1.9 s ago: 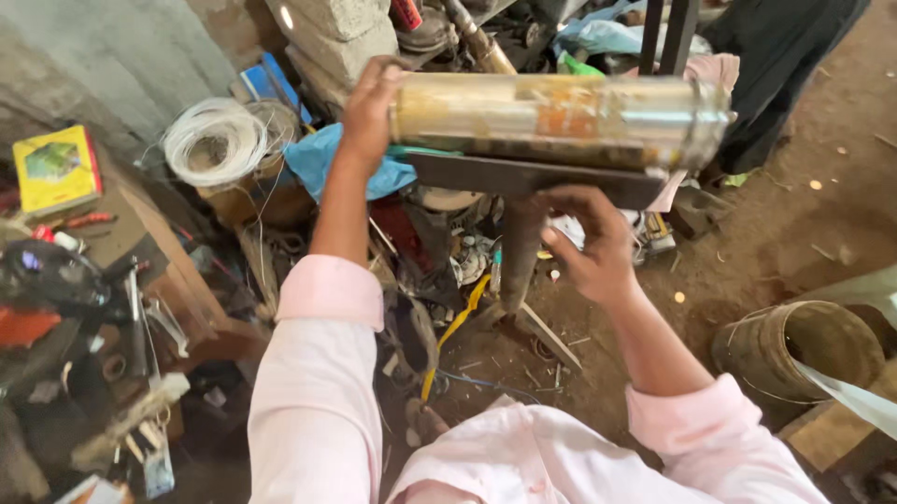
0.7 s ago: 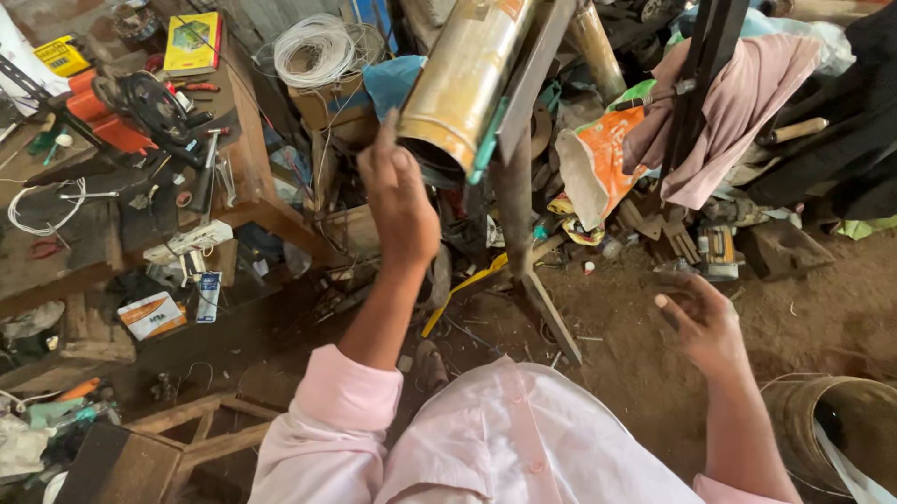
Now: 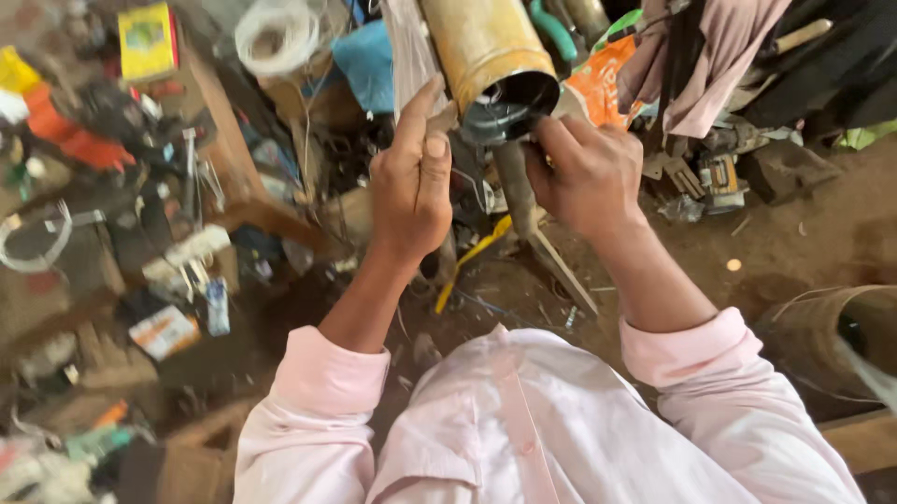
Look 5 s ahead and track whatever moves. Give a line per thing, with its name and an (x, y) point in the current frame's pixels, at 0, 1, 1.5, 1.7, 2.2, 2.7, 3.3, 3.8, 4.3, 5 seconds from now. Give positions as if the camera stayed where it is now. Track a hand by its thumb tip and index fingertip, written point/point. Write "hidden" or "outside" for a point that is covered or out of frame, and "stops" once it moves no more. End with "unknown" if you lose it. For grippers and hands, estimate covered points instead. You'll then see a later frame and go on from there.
dark metal swivel stand: (510, 171) (486, 165) hidden hidden hidden hidden hidden hidden hidden hidden
thin wooden strip: hidden (523, 112) (590, 139) (596, 144) (597, 135) (536, 86) hidden hidden hidden hidden
left hand: (438, 140)/(431, 81) (466, 166)/(458, 123) (563, 128)/(495, 70) (561, 122)/(497, 71) (551, 123)/(504, 73) (543, 128)/(515, 85) (566, 123)/(532, 91) (563, 133)/(544, 124) (517, 131)/(515, 128) (535, 123)/(535, 129)
right hand: (531, 150)/(541, 141) (547, 144)/(556, 158) (622, 168)/(627, 170) (636, 160)/(644, 174) (643, 153)/(642, 158) (576, 106)/(566, 95) (568, 99)/(570, 99) (554, 114)/(569, 116) (542, 108)/(561, 116) (579, 78)/(582, 85)

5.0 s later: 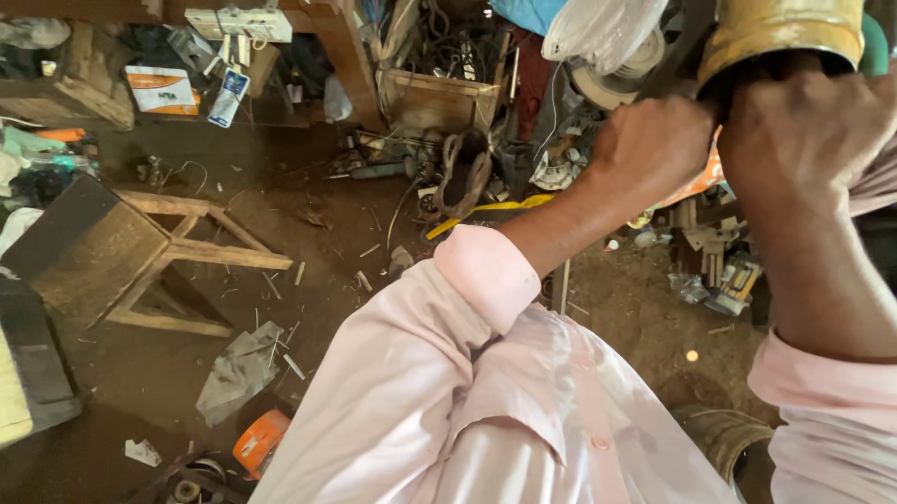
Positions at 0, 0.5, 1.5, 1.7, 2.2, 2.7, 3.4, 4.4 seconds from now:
thick wooden rod: hidden hidden hidden outside (278, 83) (503, 172) (505, 237) (672, 266)
red-tipped mallet with black grip: outside outside outside outside outside outside outside (692, 372)
left hand: (697, 129)/(688, 134) (693, 142)/(689, 140) (196, 48)/(183, 51) (181, 12)/(139, 14) (272, 98)/(275, 110) (337, 12)/outside (362, 33)/(351, 35) (616, 312)/(645, 284)
right hand: (773, 114)/(771, 123) (752, 122)/(748, 105) (518, 245)/(526, 233) (508, 236)/(518, 226) (435, 197)/(446, 187) (477, 174)/(477, 178) (495, 231)/(538, 209) (601, 340)/(643, 264)

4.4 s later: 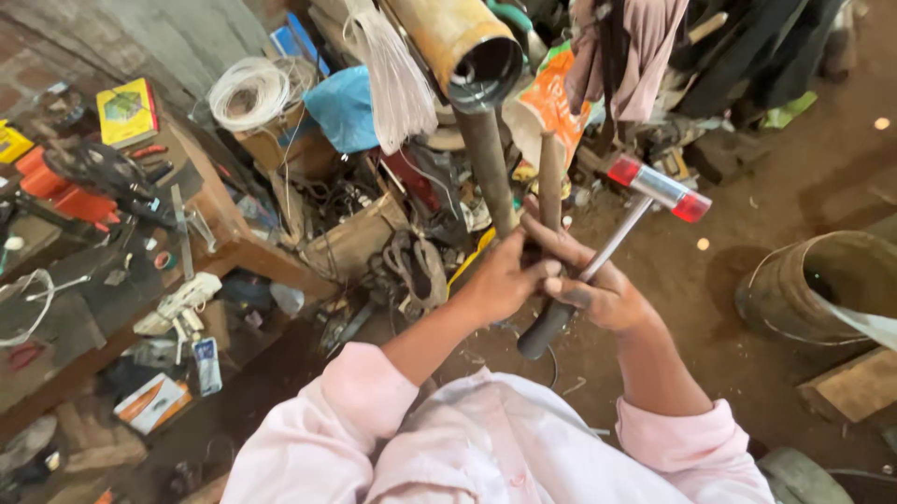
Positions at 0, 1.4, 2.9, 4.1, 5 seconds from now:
thick wooden rod: (549, 203) (525, 145) (527, 135) (532, 125) (520, 112)
red-tipped mallet with black grip: (605, 252) (631, 277) (596, 248) (632, 264) (632, 249)
left hand: (553, 263)/(556, 229) (535, 135)/(528, 127) (538, 124)/(524, 107) (531, 115)/(525, 99) (528, 106)/(519, 90)
right hand: (550, 287)/(530, 218) (612, 295)/(613, 278) (594, 256)/(602, 245) (604, 260)/(611, 246) (603, 245)/(607, 229)

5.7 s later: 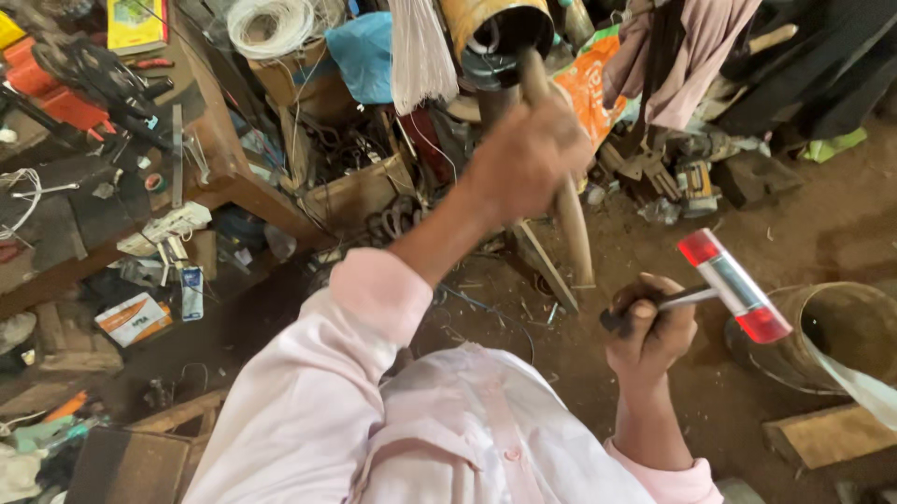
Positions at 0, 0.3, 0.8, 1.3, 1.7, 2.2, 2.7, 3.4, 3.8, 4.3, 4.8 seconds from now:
thick wooden rod: (556, 168) (547, 242) (467, 278) (170, 289) (100, 250) (83, 225) (92, 237) (92, 237) (92, 237) (92, 237) hidden
red-tipped mallet with black grip: (690, 297) (669, 296) (549, 221) (145, 244) (109, 228) (103, 220) (97, 225) (97, 225) (97, 225) (97, 225) hidden
thin wooden strip: hidden hidden hidden hidden hidden hidden hidden hidden hidden (230, 190) (362, 212)
left hand: (574, 155)/(569, 157) (564, 237)/(552, 232) (487, 300)/(487, 264) (194, 269)/(206, 284) (119, 236)/(131, 256) (108, 227)/(71, 233) (224, 217)/(201, 205) (193, 204)/(174, 197) (217, 172)/(218, 174) (246, 200)/(243, 208) (317, 232)/(324, 224)
right hand: (641, 300)/(646, 276) (624, 308)/(622, 287) (489, 245)/(474, 231) (409, 238)/(411, 228) (430, 261)/(439, 255) (398, 268)/(407, 263) (392, 271)/(402, 266) (409, 278)/(418, 275) (425, 287)/(432, 283) (431, 295)/(439, 291) (351, 227)/(353, 227)

